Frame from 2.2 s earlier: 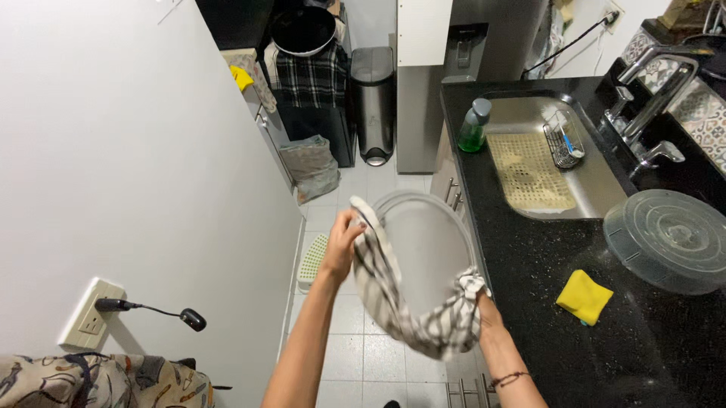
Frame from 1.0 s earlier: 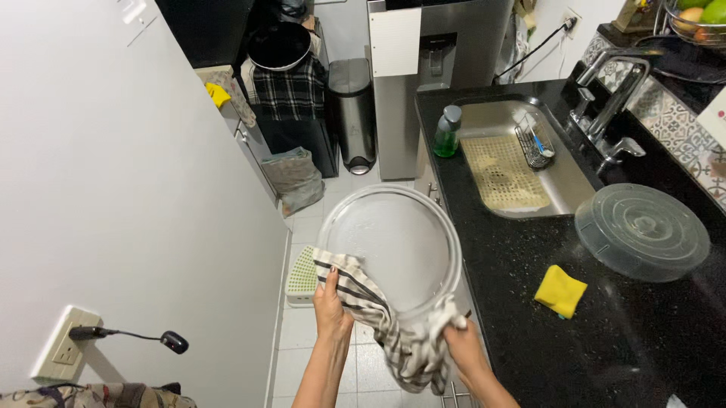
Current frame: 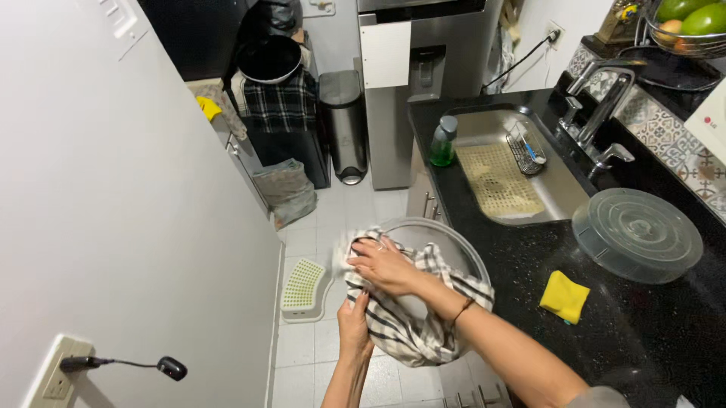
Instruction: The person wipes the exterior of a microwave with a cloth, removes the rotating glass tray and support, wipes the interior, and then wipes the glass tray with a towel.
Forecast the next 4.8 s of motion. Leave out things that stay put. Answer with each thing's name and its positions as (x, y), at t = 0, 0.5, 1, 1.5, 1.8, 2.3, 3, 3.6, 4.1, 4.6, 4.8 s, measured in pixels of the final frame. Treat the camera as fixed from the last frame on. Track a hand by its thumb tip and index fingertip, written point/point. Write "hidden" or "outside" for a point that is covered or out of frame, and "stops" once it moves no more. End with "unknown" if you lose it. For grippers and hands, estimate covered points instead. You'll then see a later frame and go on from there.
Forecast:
round glass microwave tray: (420, 286) (436, 311) (422, 292) (410, 273) (409, 254) (418, 265) (431, 247) (411, 271) (408, 264) (401, 273) (401, 273)
black and white checked towel: (411, 308) (431, 328) (424, 317) (413, 303) (404, 303) (423, 316) (445, 305) (445, 330) (487, 334) (421, 287) (421, 298)
left hand: (367, 292)/(369, 288) (373, 298)/(376, 294) (361, 279)/(362, 276) (354, 269)/(352, 268) (355, 267)/(354, 265) (342, 234)/(347, 222) (334, 277)/(357, 276) (349, 282)/(361, 273) (349, 287)/(354, 272) (350, 291)/(353, 278) (349, 290)/(352, 278)
right hand: (363, 263)/(353, 259) (386, 258)/(396, 250) (466, 235)/(458, 245) (468, 298)/(461, 293) (453, 282)/(448, 278) (473, 283)/(473, 282) (484, 269)/(481, 274) (466, 288)/(468, 306) (530, 281)/(521, 281) (432, 261)/(435, 247) (407, 291)/(412, 238)

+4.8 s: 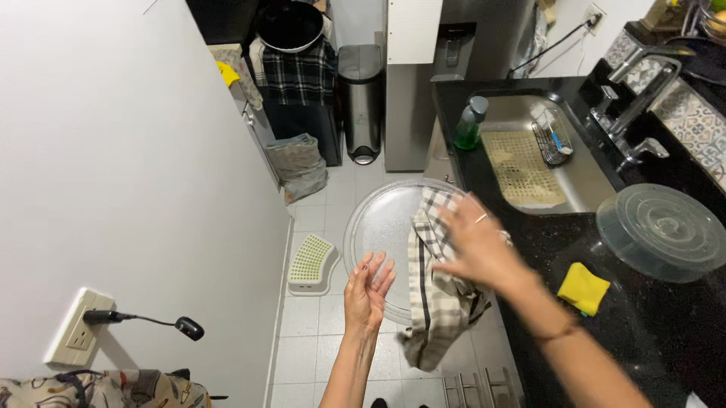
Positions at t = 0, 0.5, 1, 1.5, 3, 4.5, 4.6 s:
round glass microwave tray: (420, 253) (428, 252) (430, 253) (438, 257) (451, 294) (435, 291) (434, 290)
black and white checked towel: (442, 278) (449, 281) (428, 303) (446, 284) (513, 245) (456, 282) (458, 282)
left hand: (367, 266)/(370, 254) (373, 261)/(378, 251) (374, 260)/(380, 253) (380, 254)/(388, 245) (377, 256)/(417, 246) (362, 276)/(381, 275) (362, 270)/(381, 269)
right hand: (429, 270)/(437, 218) (434, 234)/(426, 225) (423, 258)/(409, 250) (409, 207)/(396, 203) (508, 267)/(517, 253) (497, 272)/(487, 271) (494, 274)/(483, 276)

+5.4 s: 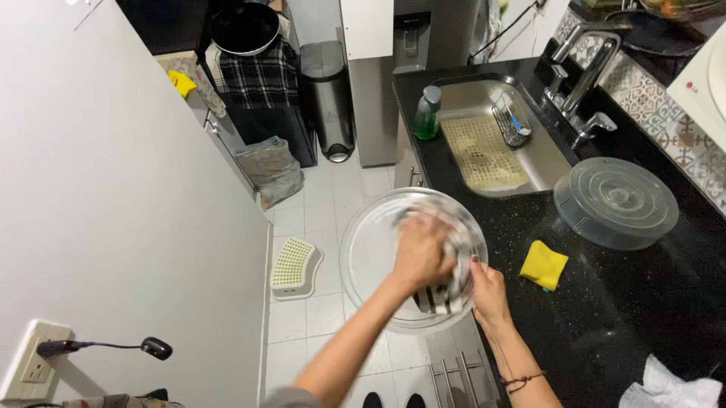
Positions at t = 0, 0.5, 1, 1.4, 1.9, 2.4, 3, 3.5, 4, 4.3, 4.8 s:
round glass microwave tray: (414, 261) (416, 267) (419, 289) (417, 304) (427, 280) (426, 255) (428, 252) (420, 236) (402, 212) (393, 224) (404, 243)
black and white checked towel: (440, 258) (457, 251) (438, 247) (425, 255) (389, 259) (387, 300) (432, 337) (403, 321) (403, 300) (427, 342) (428, 222)
left hand: (455, 259)/(453, 228) (452, 255)/(464, 231) (450, 224)/(453, 195) (439, 245)/(444, 220) (380, 246)/(364, 238) (373, 292)/(376, 291) (391, 313)/(410, 313) (390, 277)/(398, 262) (386, 263)/(390, 243) (363, 266)/(367, 245) (376, 281)/(373, 256)
right hand: (471, 256)/(461, 266) (471, 261)/(462, 270) (473, 266)/(461, 278) (467, 269)/(456, 283) (484, 253)/(472, 265) (490, 244)/(477, 251) (493, 269)/(476, 269) (486, 247)/(469, 248) (405, 299)/(399, 287) (439, 346)/(425, 316) (391, 243)/(392, 220)

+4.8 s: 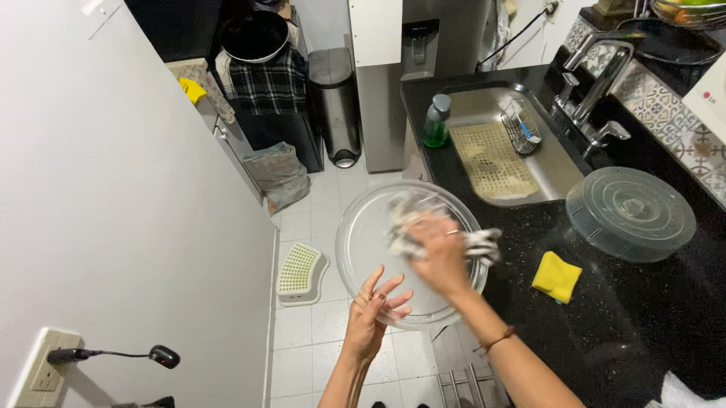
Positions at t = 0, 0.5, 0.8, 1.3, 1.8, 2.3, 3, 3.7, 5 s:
round glass microwave tray: (412, 254) (420, 263) (432, 269) (438, 276) (440, 277) (441, 276) (430, 264) (437, 267) (455, 280)
black and white checked towel: (437, 233) (411, 245) (432, 221) (406, 258) (417, 268) (459, 252) (471, 266) (455, 271) (415, 304)
left hand: (384, 293)/(380, 267) (391, 304)/(391, 283) (395, 306)/(397, 279) (401, 310)/(406, 291) (408, 310)/(409, 288) (408, 307)/(408, 282) (359, 277)/(372, 279) (353, 269)/(367, 284) (373, 264)/(384, 285)
right hand: (398, 254)/(400, 231) (374, 268)/(362, 251) (395, 237)/(381, 219) (389, 275)/(378, 255) (412, 284)/(397, 268) (447, 267)/(441, 247) (498, 276)/(479, 256) (429, 267)/(447, 246) (436, 297)/(404, 283)

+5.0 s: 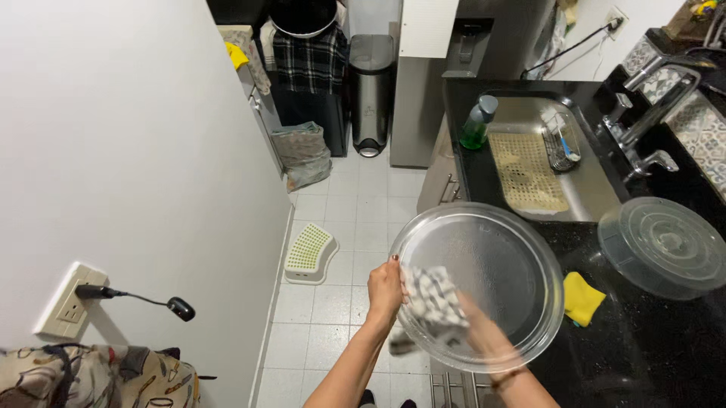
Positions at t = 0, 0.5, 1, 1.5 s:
round glass microwave tray: (475, 287) (430, 262) stops
black and white checked towel: (431, 304) (547, 296) (465, 254) (475, 262)
left hand: (394, 257)/(402, 280) (349, 253)/(366, 273) stops
right hand: (453, 300)/(424, 281) (581, 273)/(563, 258) (498, 247)/(520, 210) (523, 231)/(540, 207)

